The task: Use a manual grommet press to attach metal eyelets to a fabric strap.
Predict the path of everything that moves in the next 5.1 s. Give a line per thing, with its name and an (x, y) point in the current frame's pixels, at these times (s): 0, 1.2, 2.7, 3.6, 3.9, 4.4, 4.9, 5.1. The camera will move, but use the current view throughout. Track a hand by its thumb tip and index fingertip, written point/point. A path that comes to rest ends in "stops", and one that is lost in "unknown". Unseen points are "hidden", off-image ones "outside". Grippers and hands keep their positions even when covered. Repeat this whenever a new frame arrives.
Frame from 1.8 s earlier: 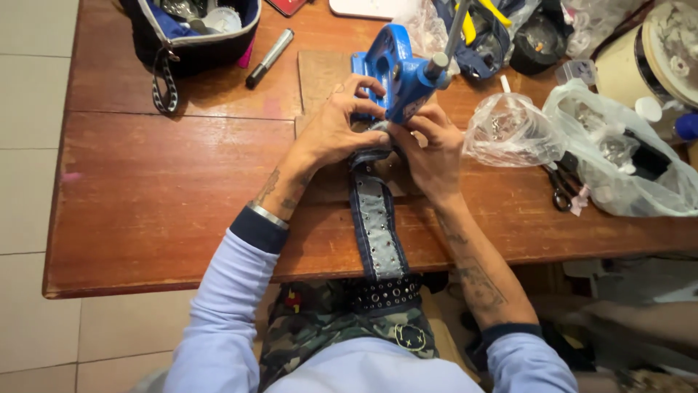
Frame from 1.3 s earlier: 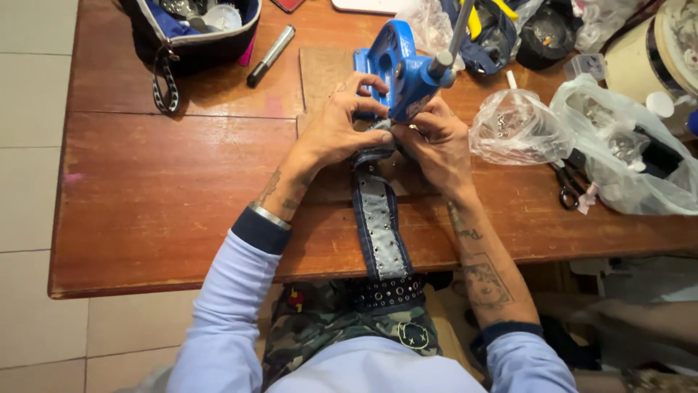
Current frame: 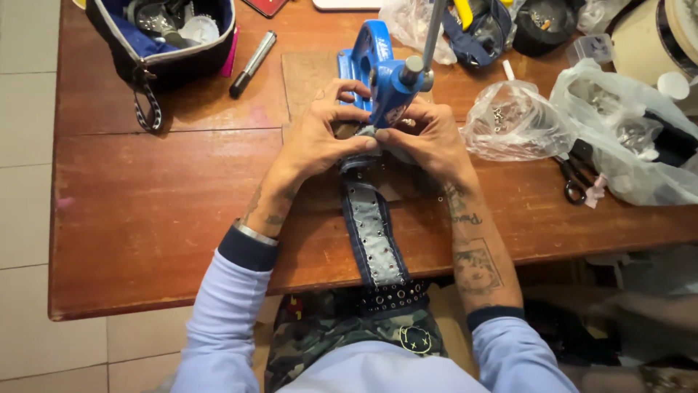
metal lever of the blue grommet press: (434, 31) (444, 31) (499, 170) (445, 54) stops
left hand: (373, 149)/(372, 121) (351, 41)/outside (529, 311)/(534, 304) (328, 76)/(333, 83) (362, 120)/(357, 126) (363, 122)/(368, 131) (371, 124)/(366, 132) (372, 126)/(369, 125)
right hand: (380, 135)/(382, 126) (383, 135)/(382, 122) (401, 130)/(399, 114) (393, 125)/(388, 115) (385, 115)/(386, 120) (385, 123)/(385, 122) (388, 123)/(388, 114) (389, 126)/(388, 112)

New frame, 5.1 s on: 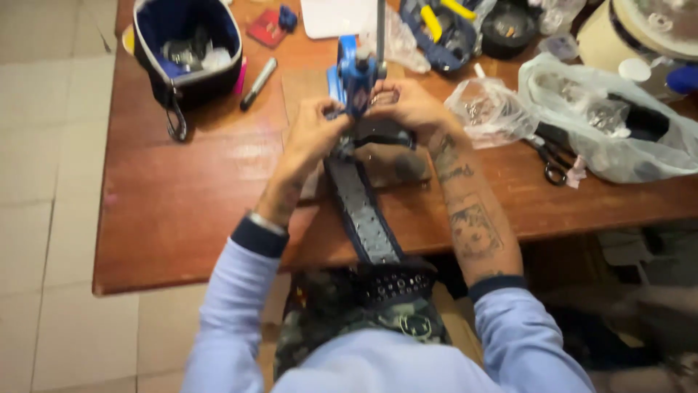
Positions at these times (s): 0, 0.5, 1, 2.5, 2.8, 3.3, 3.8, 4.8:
denim strap with eyelets: (352, 191) (346, 206) (327, 219) (306, 225) (303, 223) (304, 212) (339, 204) (384, 198)
left hand: (351, 118)/(350, 119) (345, 146)/(349, 145) (319, 197)/(326, 203) (287, 189)/(295, 188) (282, 191)/(291, 189) (284, 182)/(288, 174) (289, 178)/(297, 163) (345, 122)/(346, 128)
right hand: (365, 117)/(364, 105) (376, 148)/(375, 128) (368, 189)/(370, 168) (392, 126)/(390, 119) (354, 120)/(353, 110) (359, 145)/(362, 129) (354, 168)/(351, 170) (366, 121)/(366, 117)

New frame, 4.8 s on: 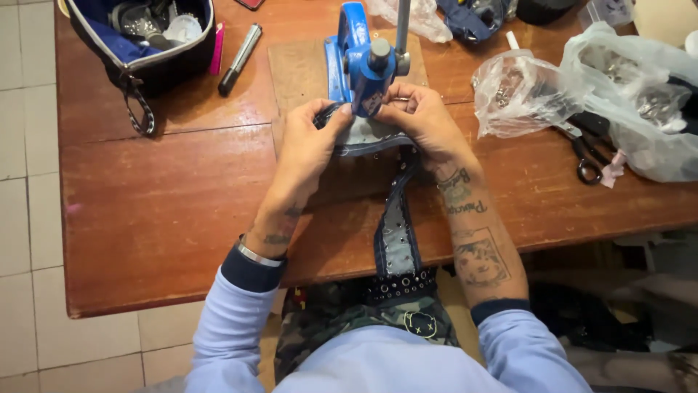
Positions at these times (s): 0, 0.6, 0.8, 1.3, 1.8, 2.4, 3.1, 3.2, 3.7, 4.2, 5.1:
denim strap with eyelets: (397, 202) (394, 199) (394, 194) (393, 193) (406, 209) (394, 186) (385, 176) (384, 175) (387, 178) (383, 178) (373, 184)
left hand: (350, 106)/(351, 112) (348, 107)/(350, 112) (350, 109)/(350, 110) (349, 114)/(345, 112) (356, 110)/(340, 93) (359, 120)/(358, 101) (350, 123)/(346, 99) (351, 122)/(346, 99) (350, 124)/(345, 98) stops
right hand: (378, 108)/(377, 100) (375, 108)/(373, 100) (372, 111)/(375, 99) (367, 120)/(377, 103) (376, 112)/(386, 101) (391, 112)/(399, 97) (432, 89)/(434, 82) (426, 97)/(424, 89) (400, 132)/(393, 119) (412, 127)/(407, 113) (358, 115)/(357, 104)

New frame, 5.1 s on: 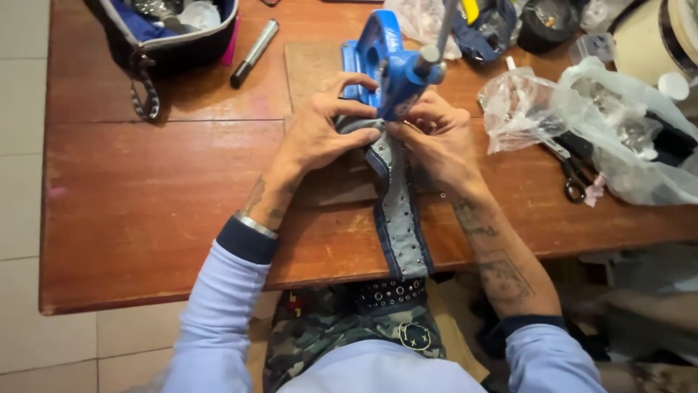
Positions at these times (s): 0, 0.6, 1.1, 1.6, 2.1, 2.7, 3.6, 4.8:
denim strap with eyelets: (397, 196) (391, 197) (391, 196) (394, 197) (395, 203) (409, 244) (402, 180) (414, 191)
metal lever of the blue grommet press: (446, 24) (446, 24) (446, 24) (446, 24) (439, 40) (554, 148) (463, 148) (441, 19)
left hand: (374, 138)/(376, 114) (369, 141)/(372, 119) (370, 140)/(373, 117) (373, 137)/(376, 112) (356, 58)/(375, 30) (638, 263)/(695, 220) (509, 352)/(531, 340) (361, 133)/(355, 129)
right hand: (389, 128)/(389, 118) (396, 118)/(390, 107) (378, 130)/(383, 113) (383, 123)/(388, 109) (382, 135)/(390, 119) (399, 136)/(399, 123) (395, 156)/(403, 128) (399, 124)/(401, 118)

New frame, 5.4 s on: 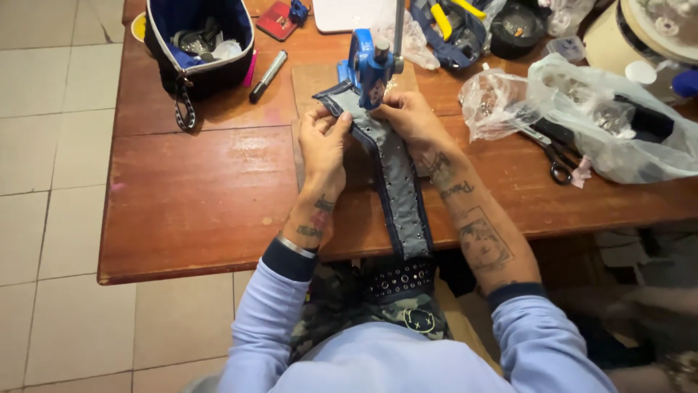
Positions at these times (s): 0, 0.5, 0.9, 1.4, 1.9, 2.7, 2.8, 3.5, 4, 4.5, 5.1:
denim strap with eyelets: (398, 172) (398, 177) (394, 180) (381, 201) (411, 287) (341, 239) (334, 232) (324, 230) (326, 231) (331, 206) (338, 193)
left hand: (348, 114)/(334, 105) (349, 115)/(337, 105) (346, 113)/(336, 103) (359, 178)/(350, 163) (381, 285)/(339, 236) (337, 226)/(333, 210) (335, 218)/(333, 205) (331, 207)/(333, 198) (340, 209)/(343, 198) (364, 161)/(364, 155) (364, 113)/(363, 116)
right hand: (371, 110)/(366, 110) (368, 111)/(363, 109) (373, 107)/(370, 103) (401, 158)/(397, 155) (451, 270)/(462, 221) (481, 104)/(478, 96) (483, 104)/(480, 98) (385, 110)/(384, 101) (381, 121)/(382, 106) (390, 160)/(388, 162) (394, 110)/(390, 113)

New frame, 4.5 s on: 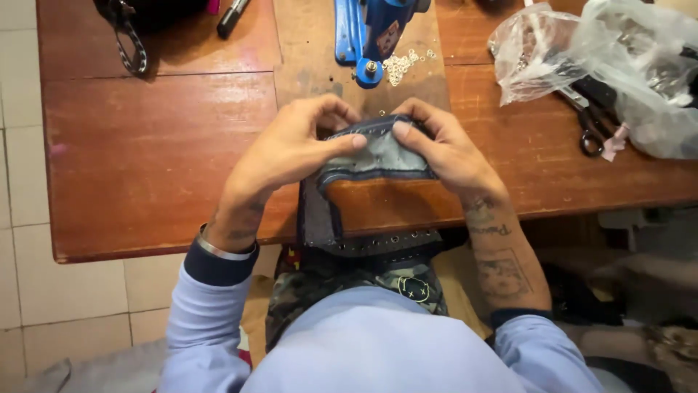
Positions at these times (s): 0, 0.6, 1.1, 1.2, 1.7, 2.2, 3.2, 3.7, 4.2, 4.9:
denim strap with eyelets: (318, 191) (327, 170) (330, 162) (330, 162) (339, 164) (348, 143) (346, 152) (347, 155) (344, 156) (342, 161)
left hand: (361, 137)/(361, 127) (363, 64)/(362, 67) (365, 59)/(362, 61) (363, 60)/(360, 63) (368, 64)/(373, 41) (378, 73)/(373, 46) (376, 82)/(369, 57) (377, 84)/(369, 62) (376, 83)/(369, 59) (374, 79)/(370, 53)
right hand: (394, 133)/(391, 134) (403, 61)/(398, 65) (392, 66)/(392, 62) (392, 67)/(394, 63) (391, 69)/(395, 65) (428, 32)/(434, 22) (420, 33)/(430, 27) (442, 19)/(450, 20) (428, 32)/(439, 25) (386, 67)/(389, 54)

